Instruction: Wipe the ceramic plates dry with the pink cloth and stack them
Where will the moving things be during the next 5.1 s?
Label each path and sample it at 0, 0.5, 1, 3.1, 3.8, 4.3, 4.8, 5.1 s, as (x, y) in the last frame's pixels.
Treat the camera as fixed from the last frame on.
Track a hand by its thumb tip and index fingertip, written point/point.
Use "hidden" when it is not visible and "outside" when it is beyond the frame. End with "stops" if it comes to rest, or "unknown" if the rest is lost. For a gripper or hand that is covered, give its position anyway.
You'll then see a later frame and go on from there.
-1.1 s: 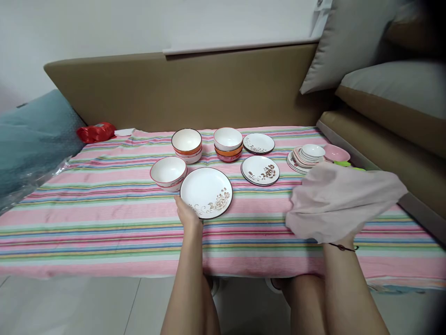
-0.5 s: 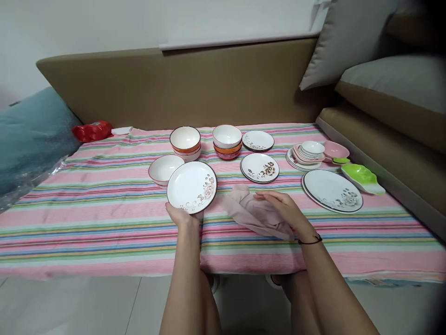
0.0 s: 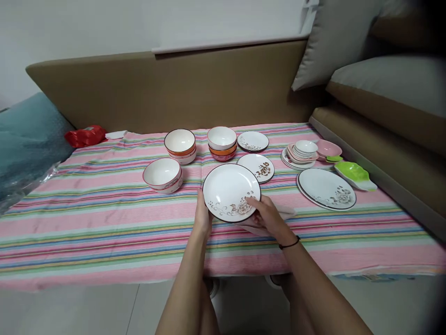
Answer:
pink cloth: (268, 221) (268, 221) (268, 221) (268, 221) (268, 221) (268, 221) (240, 210) (244, 217)
large white floral plate: (231, 193) (314, 177) (341, 187) (324, 184) stops
small white plate with brown flowers: (257, 167) (257, 167) (257, 167) (257, 167) (257, 167) (252, 167) (252, 170) (251, 185)
left hand: (201, 187)/(215, 183) (225, 190)/(229, 196) (233, 194)/(232, 201) (233, 194)/(229, 200) (229, 198)/(229, 203) (229, 200)/(231, 205) (226, 194)/(229, 197) (228, 193)/(230, 194)
right hand: (246, 198)/(250, 206) (327, 190)/(329, 197) (354, 198)/(356, 204) (345, 196)/(352, 196) (268, 182)/(267, 182) (262, 180)/(261, 180) (256, 182)/(256, 183) (258, 197)/(259, 200)

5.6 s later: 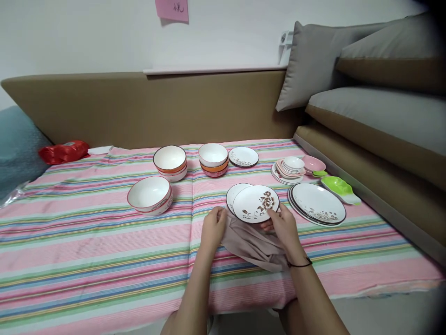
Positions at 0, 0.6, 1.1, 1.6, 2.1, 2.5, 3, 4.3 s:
pink cloth: (252, 246) (252, 246) (252, 246) (252, 246) (252, 246) (266, 243) (246, 228) (245, 224)
small white plate with brown flowers: (256, 204) (199, 195) stops
large white floral plate: (233, 196) (248, 202) (242, 197) (245, 188) (217, 202) (193, 199) (199, 204) (221, 215)
left hand: (226, 209)/(229, 214) (190, 208)/(189, 210) (194, 206)/(193, 208) (196, 205)/(195, 204) (196, 201)/(205, 195) (166, 206)/(176, 194) (172, 204)/(181, 196) (203, 203)/(214, 202)
right hand: (266, 209)/(266, 204) (266, 208)/(269, 207) (251, 205)/(252, 205) (256, 200)/(256, 199) (245, 204)/(235, 211) (217, 246)/(219, 242) (250, 204)/(252, 211) (224, 219)/(222, 208)

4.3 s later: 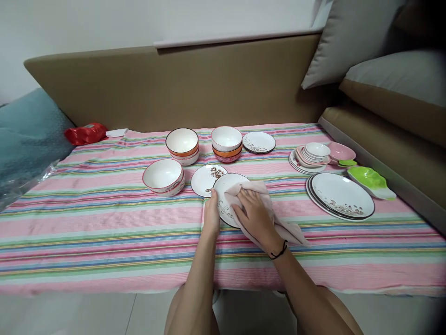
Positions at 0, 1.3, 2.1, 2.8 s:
pink cloth: (259, 209) (265, 218) stops
large white floral plate: (231, 200) (234, 222) stops
left hand: (214, 187)/(225, 187) (225, 205)/(220, 202) stops
right hand: (234, 204)/(232, 193) (243, 219)/(238, 208) (244, 224)/(235, 212) (244, 223)/(236, 211)

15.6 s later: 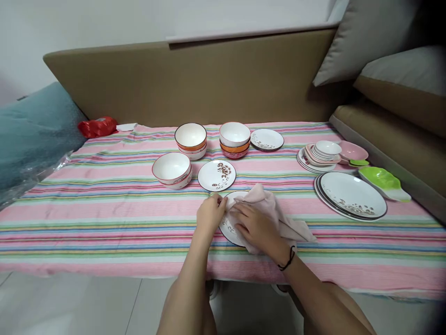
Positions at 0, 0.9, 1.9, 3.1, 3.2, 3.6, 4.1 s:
pink cloth: (268, 214) (260, 214) (270, 222) (281, 215) (283, 216) (285, 215) (278, 217)
large white floral plate: (236, 219) (235, 221) (235, 220) (238, 226) (238, 224) (242, 220) (247, 217)
left hand: (226, 198)/(225, 203) (232, 190)/(228, 200) (233, 205)/(227, 197) (227, 194)/(228, 199) (227, 194)/(228, 199) (238, 185)/(239, 197) (241, 186)/(241, 189)
right hand: (236, 224)/(228, 216) (239, 216)/(232, 218) (324, 191)/(321, 189) (238, 208)/(234, 199) (238, 207)/(238, 194) (241, 201)/(242, 184) (250, 192)/(255, 191)

